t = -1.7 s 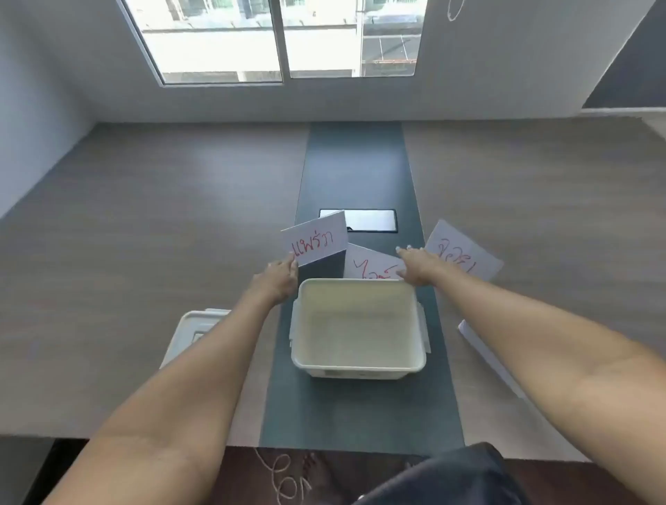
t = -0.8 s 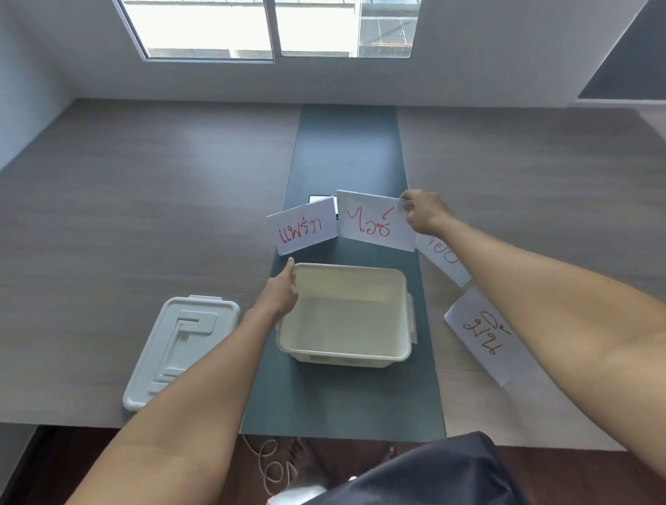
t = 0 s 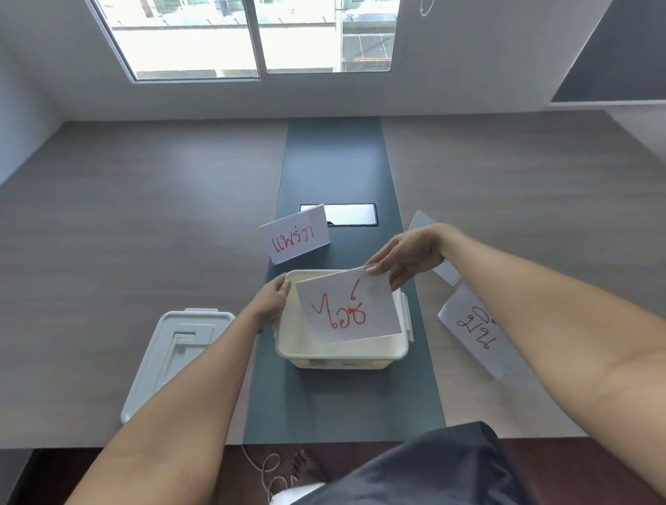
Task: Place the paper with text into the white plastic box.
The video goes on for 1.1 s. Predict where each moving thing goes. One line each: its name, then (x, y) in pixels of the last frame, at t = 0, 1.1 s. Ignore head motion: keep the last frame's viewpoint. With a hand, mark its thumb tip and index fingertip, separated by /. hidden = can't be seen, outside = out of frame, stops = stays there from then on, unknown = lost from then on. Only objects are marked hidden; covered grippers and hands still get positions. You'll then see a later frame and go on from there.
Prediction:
white paper card with red text ไอซ์: (349, 305) (342, 352)
right hand: (373, 273)/(364, 279) (364, 320)/(360, 320)

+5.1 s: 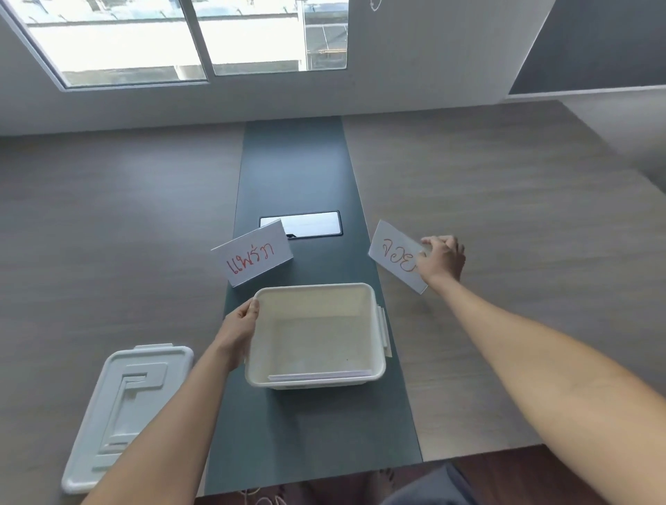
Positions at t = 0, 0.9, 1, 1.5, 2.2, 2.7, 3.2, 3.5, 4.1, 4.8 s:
white paper card with red text จอย: (401, 256) (367, 237) (353, 231) (316, 260) (310, 352) (307, 363) stops
white plastic box: (316, 335) (318, 334) (318, 335) (315, 337) (315, 335) (313, 336) (310, 335) (299, 330) stops
left hand: (259, 302)/(274, 304) (259, 303)/(275, 311) (259, 303)/(273, 310) (253, 305)/(268, 308) (253, 303)/(264, 304) (254, 302)/(266, 305) (246, 305)/(261, 308) (232, 305)/(249, 306) stops
right hand: (424, 253)/(425, 243) (393, 235)/(386, 237) (384, 227)/(375, 225) (348, 243)/(340, 238) (338, 334)/(329, 331) (334, 349)/(333, 353) (308, 269)/(308, 274) (290, 250)/(286, 248) (265, 224)/(260, 214) (286, 227)/(279, 232)

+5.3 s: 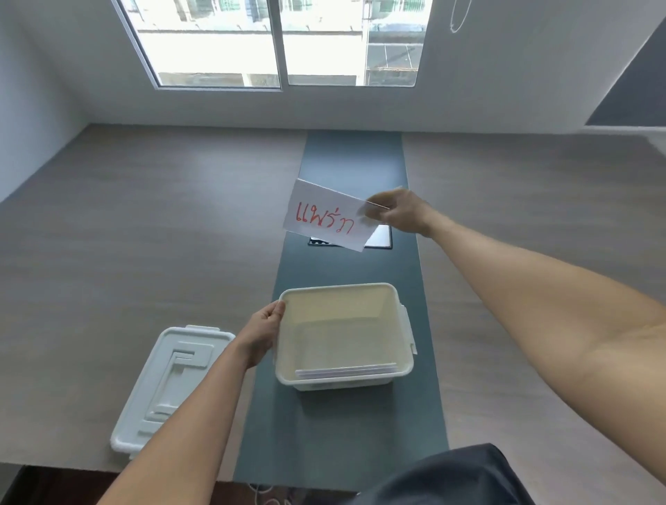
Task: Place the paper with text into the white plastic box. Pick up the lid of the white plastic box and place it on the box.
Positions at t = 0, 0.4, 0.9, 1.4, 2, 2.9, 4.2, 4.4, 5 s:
white paper card with red text แพรวา: (332, 214) (348, 246) (349, 330) (345, 352) (352, 352) stops
white plastic box lid with handle: (172, 387) (172, 387) (172, 387) (172, 387) (172, 387) (172, 387) (163, 366) (177, 323) (306, 269)
left hand: (284, 303)/(299, 310) (285, 302)/(299, 305) (286, 299)/(299, 302) (286, 296)/(300, 298) (252, 287)/(254, 289) (74, 429)/(69, 427) (110, 436)/(99, 425) (116, 381)/(102, 375) (239, 282)/(235, 278)
right hand: (366, 213)/(359, 214) (394, 248)/(380, 242) (386, 316)/(374, 313) (383, 357)/(370, 349) (346, 265)/(342, 268) (198, 331)/(193, 310) (188, 309)/(198, 316) (206, 271)/(226, 278) (360, 243)/(364, 241)

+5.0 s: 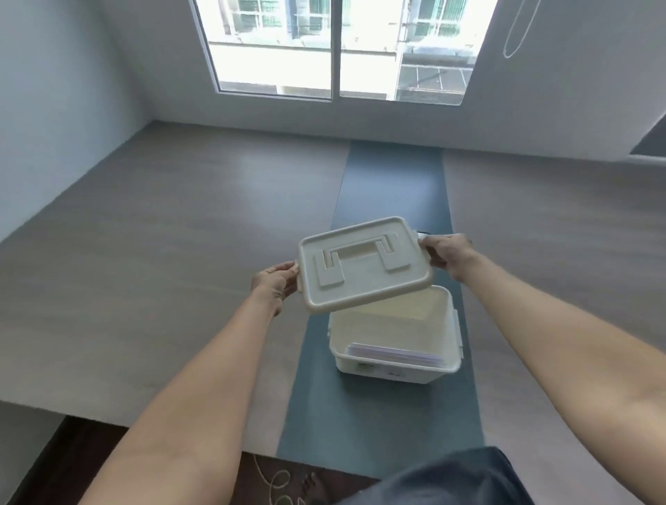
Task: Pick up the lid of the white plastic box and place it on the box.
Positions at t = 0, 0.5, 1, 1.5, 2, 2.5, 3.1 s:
white plastic box lid with handle: (364, 263) (402, 311) (397, 321) (397, 321) (398, 320) (399, 317) (396, 297)
white plastic box: (394, 335) (394, 335) (394, 335) (390, 357) (391, 355) (392, 351) (390, 333)
left hand: (301, 269)/(298, 266) (341, 294)/(338, 292) (334, 311)/(334, 301) (335, 305)/(333, 313) (336, 307)/(337, 314) (340, 300)/(341, 317) (338, 293)/(333, 285)
right hand: (417, 244)/(420, 243) (462, 309)/(465, 309) (460, 326)/(460, 325) (457, 322)/(454, 329) (455, 323)/(455, 332) (455, 314)/(457, 338) (452, 304)/(464, 294)

